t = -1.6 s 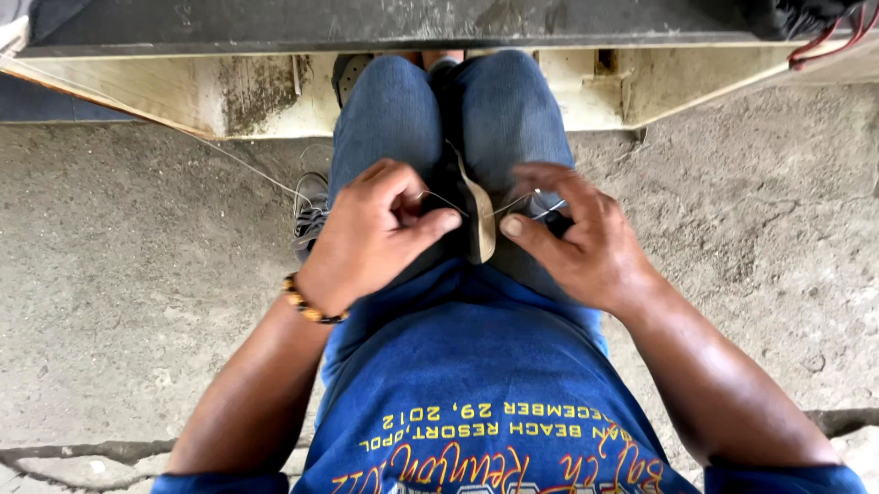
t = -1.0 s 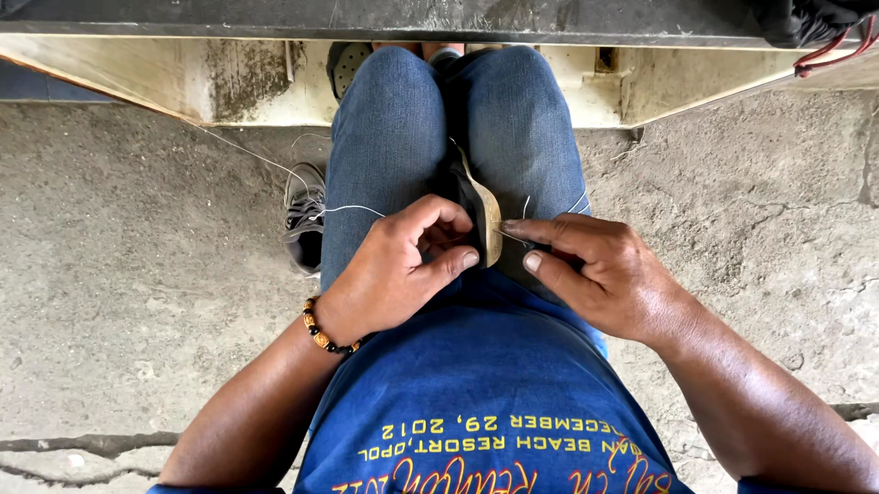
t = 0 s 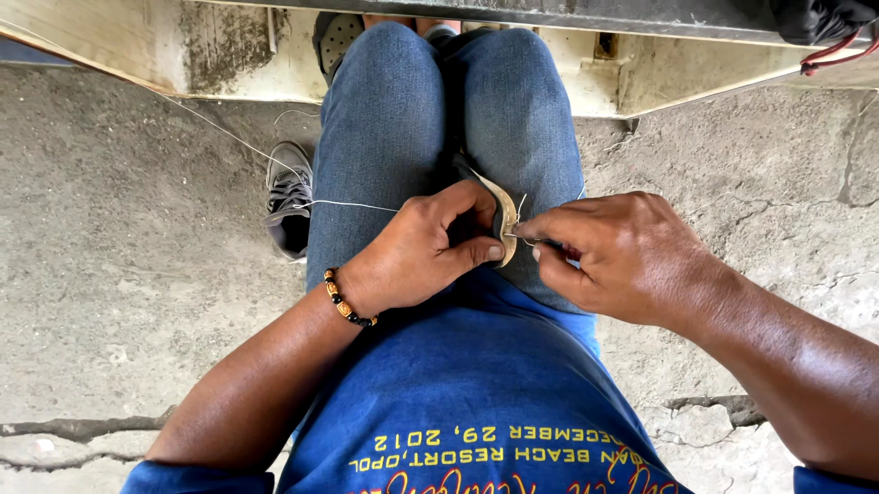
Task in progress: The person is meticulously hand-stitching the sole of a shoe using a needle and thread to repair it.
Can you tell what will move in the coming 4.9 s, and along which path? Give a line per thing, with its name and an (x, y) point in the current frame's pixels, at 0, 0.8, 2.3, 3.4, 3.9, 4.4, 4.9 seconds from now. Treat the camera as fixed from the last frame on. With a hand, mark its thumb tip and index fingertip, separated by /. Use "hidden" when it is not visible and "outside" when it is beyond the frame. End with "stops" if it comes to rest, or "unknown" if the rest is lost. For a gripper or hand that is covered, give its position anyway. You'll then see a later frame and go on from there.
stitching awl with red and black handle: (549, 244) (551, 229) (547, 238) (557, 244) (561, 246) (560, 247) (755, 403)
white thread: (357, 204) (350, 217) (415, 192) (369, 192) (367, 191) (367, 193) (637, 319)
left hand: (499, 246)/(488, 230) (493, 258)/(501, 260) (328, 166)/(344, 144) (474, 257)/(484, 228) (477, 261)/(485, 225) (479, 263)/(489, 227) (559, 261)/(558, 267)
right hand: (543, 249)/(521, 232) (544, 235)/(553, 224) (507, 252)/(534, 231) (558, 248)/(541, 227) (557, 253)/(546, 230) (558, 253)/(545, 230) (723, 451)/(683, 340)

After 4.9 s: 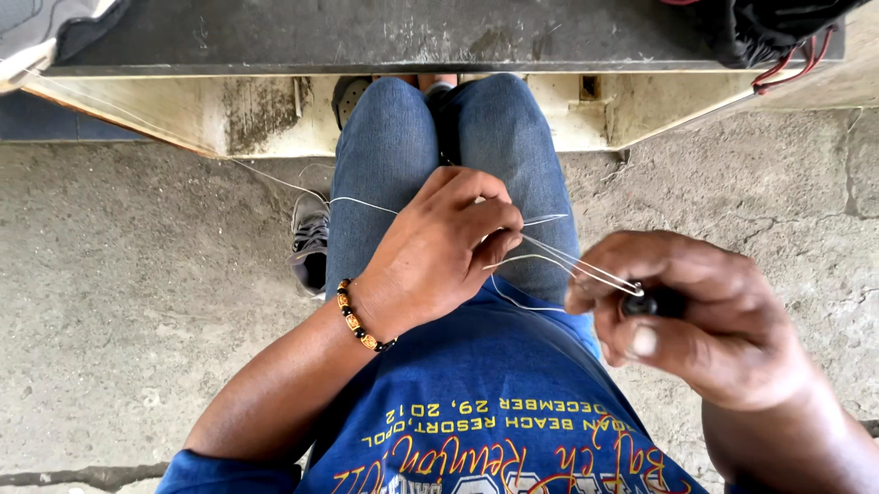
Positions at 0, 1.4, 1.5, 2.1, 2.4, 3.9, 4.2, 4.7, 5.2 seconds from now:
black shoe with tan sole: hidden (490, 260) (490, 260) (490, 260) (490, 260) (490, 260) (470, 240) (469, 238) (483, 230)
stitching awl with red and black handle: (651, 302) (620, 257) (606, 272) (583, 230) (866, 280) (533, 265) (535, 265) (531, 258) (573, 248)
white thread: (570, 261) (505, 227) (512, 120) (554, 119) (618, 222) (499, 258) (489, 255) (459, 250) (535, 212)
left hand: (513, 230)/(511, 233) (575, 188)/(572, 170) (572, 167)/(571, 162) (592, 171)/(600, 123) (531, 247)/(531, 247) (448, 293)/(445, 305) (458, 267)/(452, 251) (461, 267)/(439, 243) (489, 276)/(493, 191)
right hand: (631, 342)/(598, 265) (593, 262)/(579, 233) (586, 275)/(568, 251) (534, 230)/(526, 230) (756, 264)/(723, 229) (494, 265)/(489, 257) (496, 262)/(488, 256) (494, 258)/(488, 251) (556, 260)/(542, 229)

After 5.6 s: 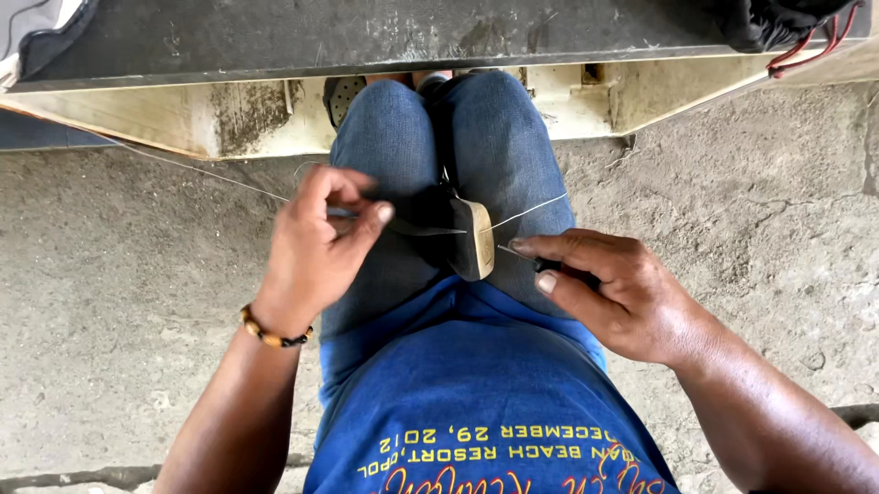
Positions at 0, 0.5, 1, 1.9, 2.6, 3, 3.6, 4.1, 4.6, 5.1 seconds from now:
black shoe with tan sole: (467, 233) (468, 234) (479, 234) (496, 235) (491, 235) (494, 240) (475, 224) (462, 224) (465, 224) (465, 237)
stitching awl with red and black handle: (555, 268) (542, 259) (546, 259) (555, 246) (545, 245) (541, 262) (527, 236) (522, 220) (531, 230) (735, 349)
white thread: (433, 231) (519, 212) (519, 212) (369, 226) (366, 243) (474, 243) (402, 200) (489, 218) (496, 226) (600, 287)
left hand: (385, 207)/(353, 200) (467, 264)/(457, 246) (482, 262)/(472, 239) (502, 269)/(495, 231) (473, 274)/(485, 252) (480, 251)/(498, 210) (310, 176)/(324, 149) (436, 249)/(437, 219) (449, 239)/(460, 225) (466, 267)/(466, 219)
right hand: (541, 272)/(517, 244) (521, 265)/(496, 238) (543, 259)/(507, 238) (540, 258)/(530, 237) (529, 245)/(556, 241) (508, 268)/(514, 279) (482, 255)/(518, 232) (512, 225)/(504, 203) (523, 238)/(510, 215) (761, 365)/(660, 340)

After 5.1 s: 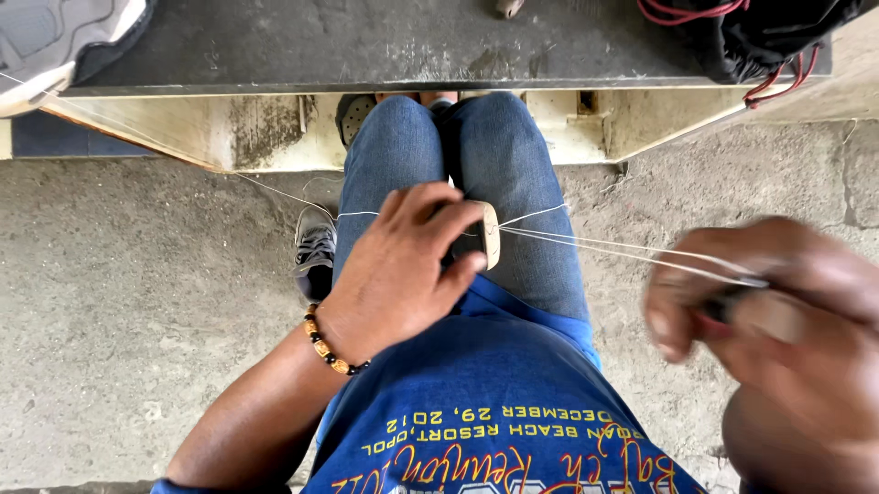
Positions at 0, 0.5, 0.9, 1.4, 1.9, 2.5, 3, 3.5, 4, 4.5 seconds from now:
black shoe with tan sole: (479, 232) (486, 244) (495, 261) (495, 251) (480, 243) (480, 243) (486, 242) (481, 240) stops
stitching awl with red and black handle: (728, 302) (697, 264) (678, 239) outside (545, 252) (548, 249) (549, 247) (544, 250) (587, 267) (559, 283)
white thread: (611, 248) (720, 214) (650, 161) (665, 215) (524, 227) (526, 239) (525, 231) (521, 233) (524, 251) (521, 229)
left hand: (480, 259)/(481, 215) (706, 231)/(714, 199) (544, 157)/(549, 141) (499, 234)/(525, 226) (461, 272)/(448, 271) (467, 257)/(470, 241) (476, 255)/(478, 238) (484, 252)/(439, 239) (390, 206)/(374, 209) (468, 268)/(462, 260)
right hand: (750, 311)/(663, 302) (538, 261)/(557, 287) (632, 243)/(612, 227) outside (517, 247)/(514, 206) (501, 250)/(520, 239) (514, 244)/(511, 238) (513, 248)/(511, 244) (556, 276)/(563, 220) (527, 295)/(511, 265)

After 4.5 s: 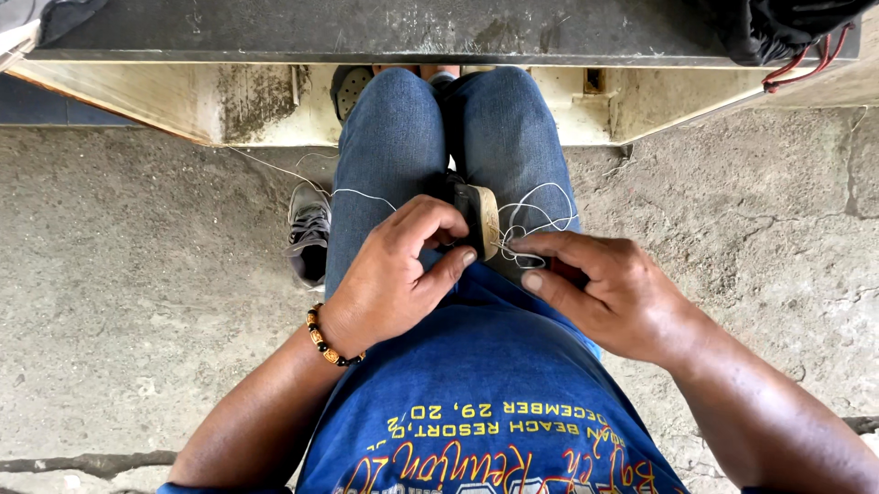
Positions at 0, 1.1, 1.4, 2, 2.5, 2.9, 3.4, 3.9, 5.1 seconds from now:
black shoe with tan sole: (477, 220) (493, 225) (498, 229) (493, 221) (501, 221) (502, 231) (486, 220) (479, 222) (493, 216)
stitching awl with red and black handle: (563, 269) (559, 263) (547, 265) (544, 238) (569, 240) (637, 269) (535, 243) (545, 232) outside
white thread: (527, 226) (527, 226) (527, 226) (533, 204) (535, 221) (546, 242) (421, 201) (514, 241) (709, 336)
left hand: (468, 251)/(462, 242) (497, 255)/(484, 239) (507, 262)/(489, 248) (492, 274)/(503, 273) (493, 254)/(497, 234) (492, 251)/(514, 209) (339, 176)/(350, 151) (408, 220)/(407, 170) (541, 249)/(537, 253)
right hand: (529, 281)/(514, 249) (547, 255)/(516, 238) (529, 259)/(532, 256) (538, 247)/(544, 232) (518, 242)/(589, 247) (604, 274)/(596, 280) (493, 252)/(522, 231) (529, 231)/(521, 214) outside/(796, 428)

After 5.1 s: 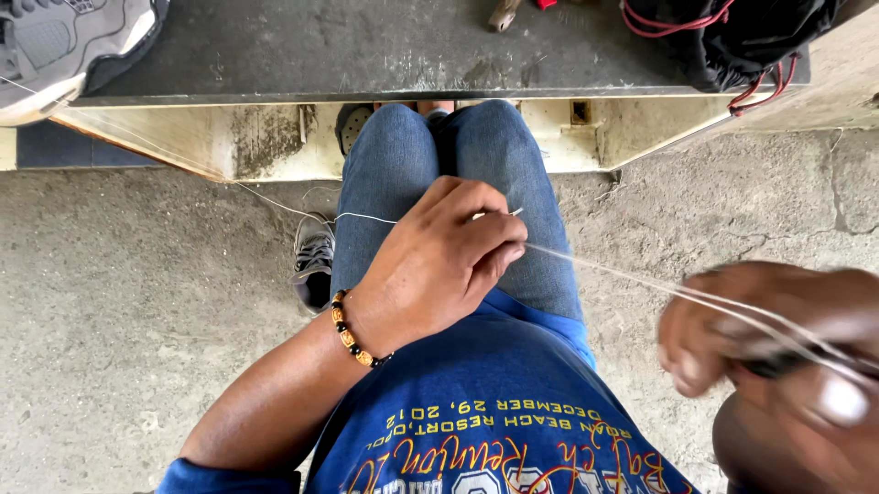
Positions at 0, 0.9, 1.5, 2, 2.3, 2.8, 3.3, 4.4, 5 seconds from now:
black shoe with tan sole: (478, 215) (490, 248) (490, 248) (490, 248) (490, 248) (470, 233) (467, 226) (468, 227) (478, 213)
stitching awl with red and black handle: (783, 361) (625, 236) outside (612, 220) (554, 225) (580, 210) (524, 236) (532, 244) (557, 224)
white thread: (646, 281) (563, 140) (742, 185) (596, 167) (601, 183) (540, 204) (507, 214) (511, 220) (443, 227)
left hand: (520, 241)/(516, 243) (496, 139)/(501, 145) (558, 267)/(557, 220) (599, 186)/(607, 170) (592, 171)/(612, 146) (456, 240)/(461, 217) (471, 289)/(451, 291) (471, 251)/(411, 239) (371, 170)/(361, 172)
right hand: (804, 386)/(713, 341) (577, 224)/(564, 216) outside (559, 224)/(564, 211) (511, 231)/(500, 223) (548, 216)/(539, 203) (495, 244)/(490, 232) (527, 231)/(517, 243) (524, 217)/(534, 203)

